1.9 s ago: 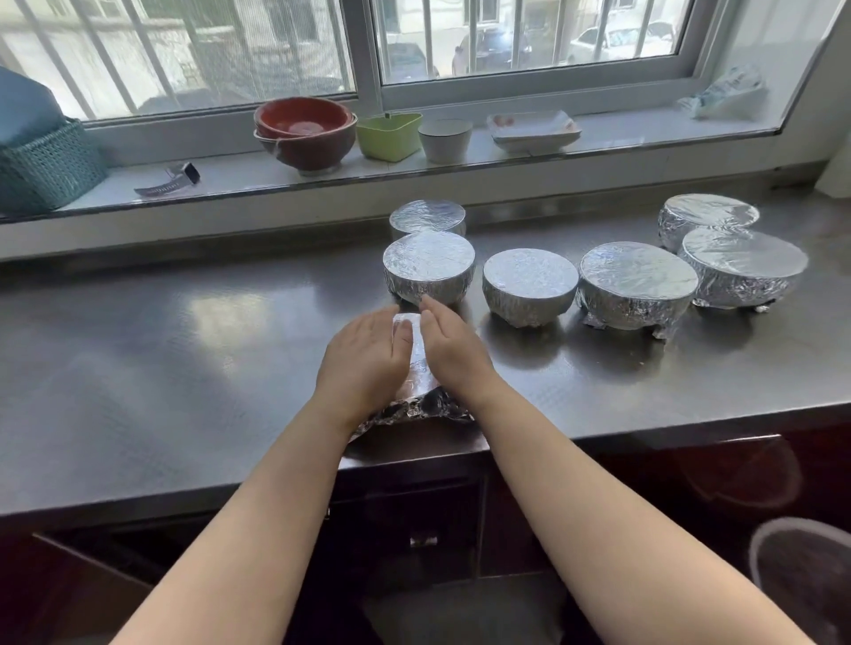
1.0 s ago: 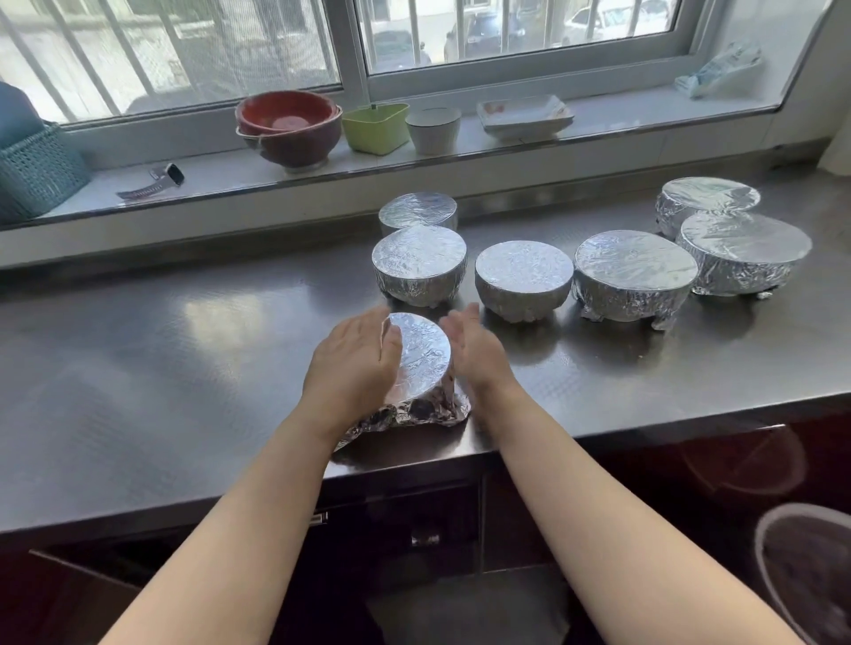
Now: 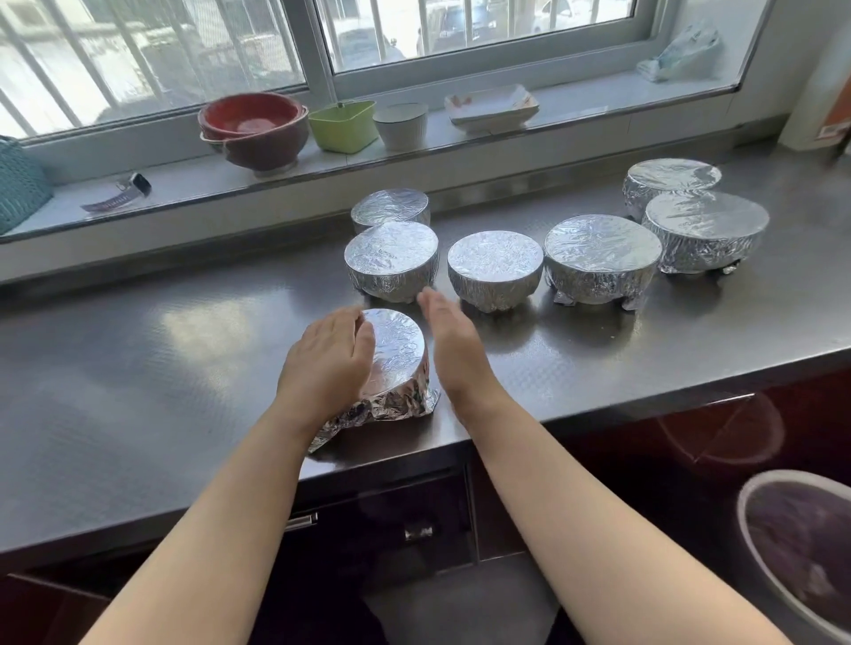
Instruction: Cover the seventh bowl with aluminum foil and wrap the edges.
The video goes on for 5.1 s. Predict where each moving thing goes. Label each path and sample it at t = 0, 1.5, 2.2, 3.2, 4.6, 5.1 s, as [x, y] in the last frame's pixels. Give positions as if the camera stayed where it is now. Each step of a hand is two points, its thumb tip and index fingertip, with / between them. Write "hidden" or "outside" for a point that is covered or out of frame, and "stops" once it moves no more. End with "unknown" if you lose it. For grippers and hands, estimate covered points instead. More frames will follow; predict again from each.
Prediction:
foil-covered bowl: [379, 367] [379, 367] [368, 368] [361, 366] [374, 365] [384, 363]
left hand: [364, 323]/[360, 311] [363, 324]/[360, 310] [367, 297]/[365, 280] [334, 312]/[355, 301] [358, 304]/[373, 302] [365, 304]/[372, 302]
right hand: [428, 304]/[401, 308] [433, 302]/[393, 343] [389, 313]/[418, 285] [386, 317]/[368, 340] [396, 326]/[427, 301] [454, 298]/[427, 301]

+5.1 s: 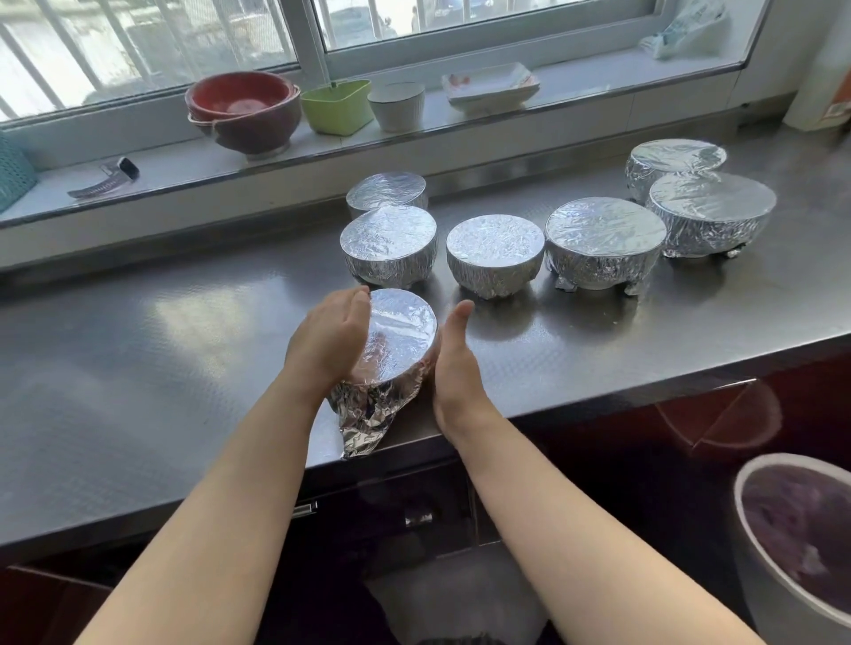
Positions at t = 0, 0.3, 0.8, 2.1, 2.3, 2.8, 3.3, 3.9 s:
foil-covered bowl: [383, 351] [391, 355] [386, 355] [402, 343] [410, 343] stops
left hand: [362, 291]/[370, 289] [370, 289]/[383, 293] [364, 294]/[377, 317] [386, 286]/[383, 268] [393, 288]/[389, 270] [394, 294]/[402, 266] [416, 269]/[384, 287] [398, 284]/[384, 270]
right hand: [455, 283]/[426, 288] [425, 286]/[444, 271] [421, 273]/[401, 297] [431, 275]/[438, 269] [446, 276]/[428, 282] [455, 277]/[443, 287] [455, 290]/[471, 269] [466, 278]/[446, 285]

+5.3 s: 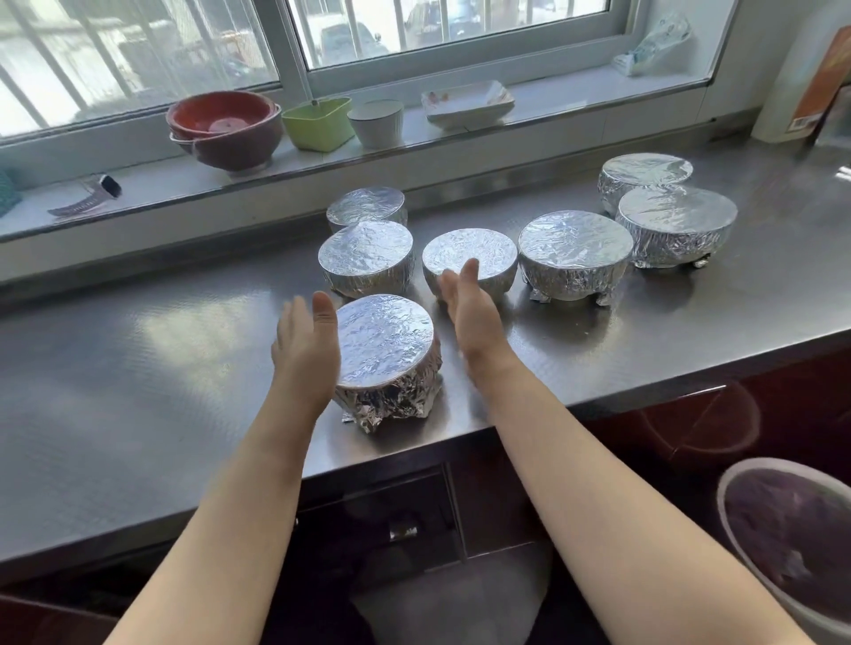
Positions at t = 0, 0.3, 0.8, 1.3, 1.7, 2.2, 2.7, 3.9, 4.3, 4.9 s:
foil-covered bowl: [380, 356] [380, 357] [380, 358] [364, 361] [356, 363] [356, 361] [363, 358] [369, 358] [359, 354] [355, 354]
left hand: [330, 287]/[320, 297] [367, 301]/[366, 292] [353, 299]/[360, 295] [327, 310]/[340, 304] [308, 316]/[323, 307] [307, 314]/[325, 307] [322, 303]/[334, 309] [333, 300]/[355, 311] [319, 317]/[334, 330] [306, 311]/[328, 316]
right hand: [467, 263]/[447, 277] [390, 298]/[396, 289] [421, 301]/[420, 291] [385, 318]/[378, 322] [355, 320]/[351, 330] [345, 311]/[361, 353] [407, 259]/[406, 301] [407, 311]/[406, 321] [380, 297]/[367, 317] [367, 307]/[346, 333]

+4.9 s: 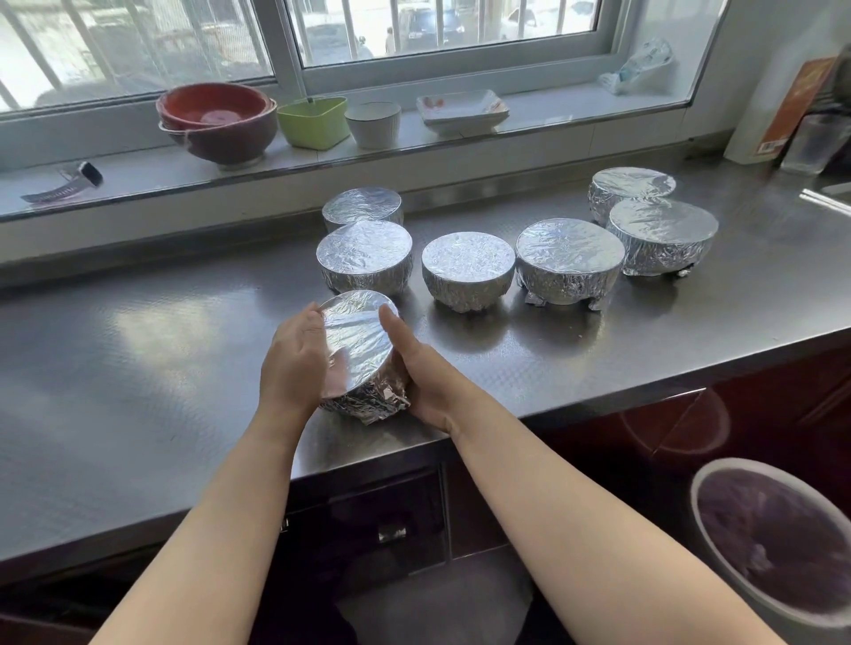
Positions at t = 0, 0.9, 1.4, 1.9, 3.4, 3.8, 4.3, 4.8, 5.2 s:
foil-covered bowl: [359, 352] [362, 349] [374, 353] [381, 341] [387, 344] [389, 344] [392, 344] [390, 350] [390, 351]
left hand: [310, 307]/[329, 314] [321, 304]/[327, 336] [333, 298]/[350, 319] [329, 337]/[346, 343] [354, 305]/[340, 289] [356, 306]/[341, 291] [354, 301]/[355, 313] [363, 307]/[364, 298] [337, 323]/[354, 305]
right hand: [374, 305]/[348, 331] [392, 297]/[375, 336] [412, 304]/[416, 317] [465, 262]/[436, 290] [445, 288]/[402, 317] [432, 270]/[408, 282] [481, 281]/[456, 289] [426, 301]/[430, 282] [435, 306]/[415, 316]

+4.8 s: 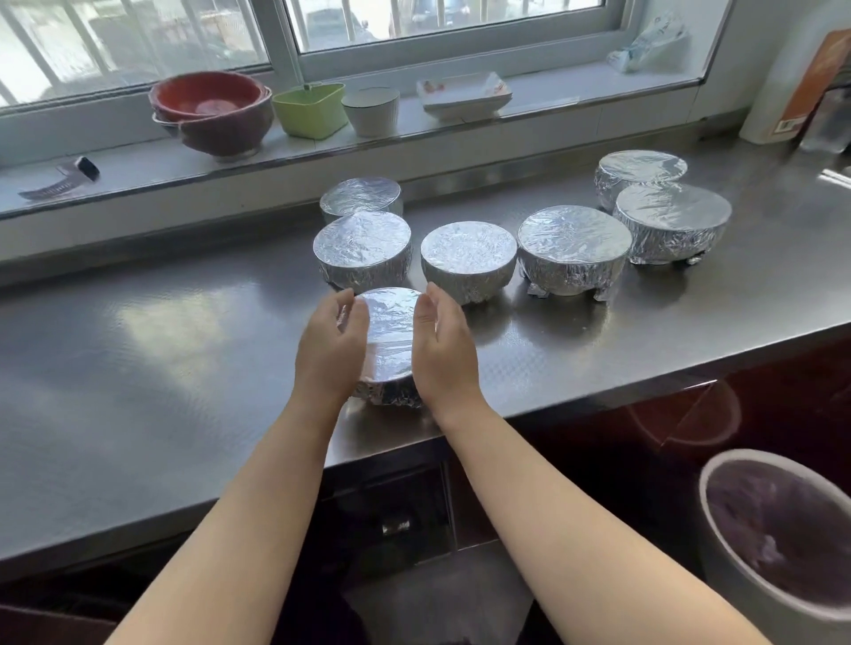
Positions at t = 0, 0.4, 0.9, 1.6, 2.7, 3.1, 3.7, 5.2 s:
foil-covered bowl: [387, 346] [387, 346] [361, 347] [355, 346] [375, 340] [377, 336] [382, 334] [394, 338]
left hand: [359, 302]/[360, 293] [332, 318]/[349, 300] [307, 336]/[321, 312] [301, 343]/[309, 319] [310, 328]/[326, 308] [311, 335]/[318, 323] [354, 288]/[376, 302] [358, 295]/[375, 305]
right hand: [423, 295]/[428, 275] [432, 300]/[413, 310] [381, 300]/[372, 321] [349, 292]/[355, 332] [442, 304]/[433, 295] [437, 268]/[414, 310] [421, 285]/[431, 271] [443, 284]/[434, 274]

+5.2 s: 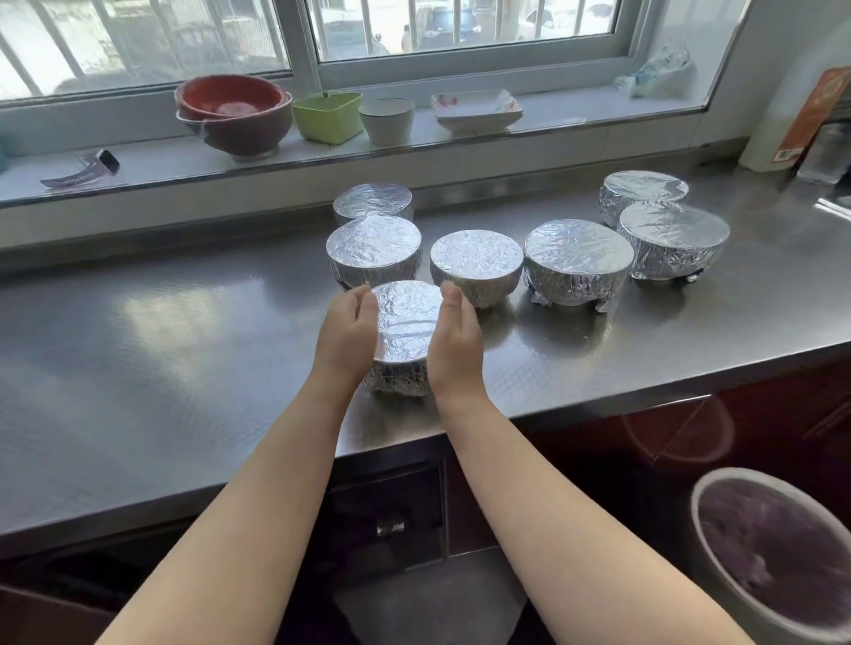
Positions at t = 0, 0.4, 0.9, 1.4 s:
foil-covered bowl: [403, 336] [403, 334] [404, 329] [393, 320]
left hand: [370, 293]/[386, 303] [357, 300]/[364, 287] [361, 308]/[349, 295] [356, 323]/[349, 306]
right hand: [453, 286]/[443, 277] [466, 294]/[451, 284] [482, 308]/[468, 310] [464, 283]/[433, 291]

